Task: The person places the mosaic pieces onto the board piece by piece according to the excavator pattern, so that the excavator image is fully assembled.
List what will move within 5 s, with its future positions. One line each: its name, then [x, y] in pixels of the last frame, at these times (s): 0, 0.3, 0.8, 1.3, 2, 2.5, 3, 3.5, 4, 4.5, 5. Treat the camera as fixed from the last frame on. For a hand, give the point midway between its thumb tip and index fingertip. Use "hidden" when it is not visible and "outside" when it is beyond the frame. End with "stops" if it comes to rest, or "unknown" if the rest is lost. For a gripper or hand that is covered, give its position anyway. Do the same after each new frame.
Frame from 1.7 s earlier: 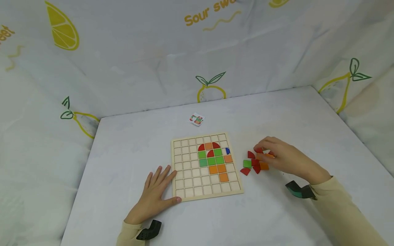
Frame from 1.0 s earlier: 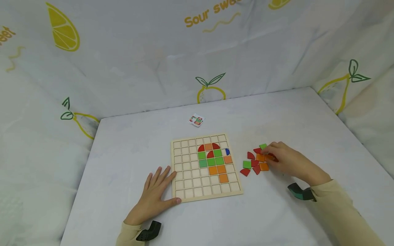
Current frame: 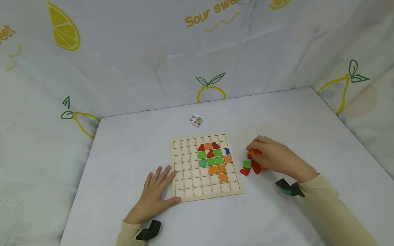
orange square tile: [254, 152] [237, 155] [220, 170] [216, 178] stops
right hand: [255, 157] [239, 161] [222, 174] [217, 182] [216, 183] [215, 184] [215, 184] [217, 184] [223, 177] [221, 173] [229, 169]

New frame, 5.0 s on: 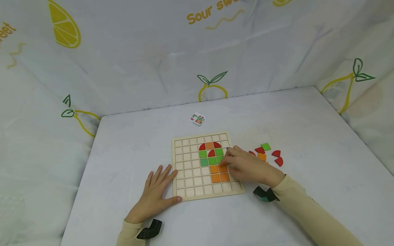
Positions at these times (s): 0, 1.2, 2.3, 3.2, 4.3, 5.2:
red quarter-circle tile: [251, 152] [251, 155] [240, 156] [231, 167] stops
right hand: [230, 168] [253, 152] [245, 157] [234, 168] [252, 155] [263, 153]

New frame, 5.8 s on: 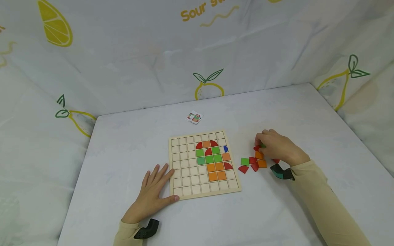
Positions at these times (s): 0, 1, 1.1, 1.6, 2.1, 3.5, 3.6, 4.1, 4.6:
red quarter-circle tile: [257, 148] [244, 150] [243, 150] [235, 161] [231, 171] [230, 174] stops
right hand: [263, 150] [247, 154] [246, 155] [240, 162] [238, 171] [236, 166] [237, 166] [243, 158] [252, 158]

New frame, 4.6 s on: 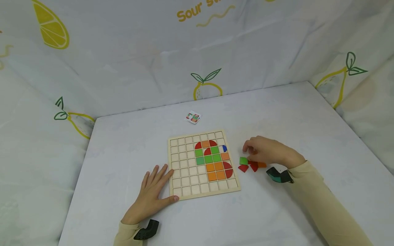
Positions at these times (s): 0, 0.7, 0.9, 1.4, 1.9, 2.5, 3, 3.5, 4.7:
red quarter-circle tile: [252, 162] [247, 152] [247, 149] [229, 142] [210, 145] [201, 164] [202, 169] stops
right hand: [250, 157] [251, 155] [248, 154] [232, 146] [214, 149] [205, 165] [206, 170] [206, 171] [249, 162]

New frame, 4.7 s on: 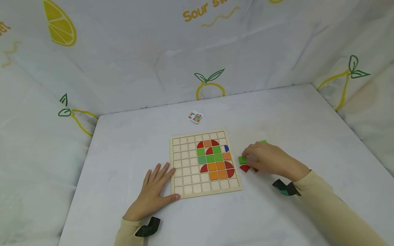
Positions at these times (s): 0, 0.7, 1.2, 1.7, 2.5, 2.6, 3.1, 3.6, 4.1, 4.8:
red quarter-circle tile: [255, 169] [252, 168] [247, 168] [212, 174] [205, 175] stops
right hand: [250, 162] [257, 171] [252, 173] [218, 177] [206, 182] [206, 182] [208, 178] [221, 156] [234, 144] [260, 138]

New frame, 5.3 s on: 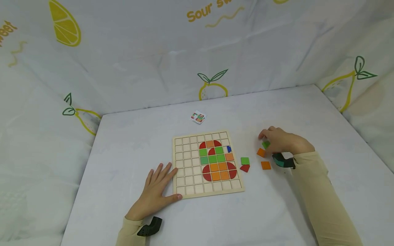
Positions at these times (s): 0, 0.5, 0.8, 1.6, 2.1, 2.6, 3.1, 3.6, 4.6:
orange square tile: [262, 152] [253, 138] [251, 137] [213, 129] [199, 141] [193, 150] [193, 153] stops
right hand: [267, 148] [258, 141] [254, 138] [217, 132] [201, 143] [195, 153] [196, 156] [196, 156] [207, 142]

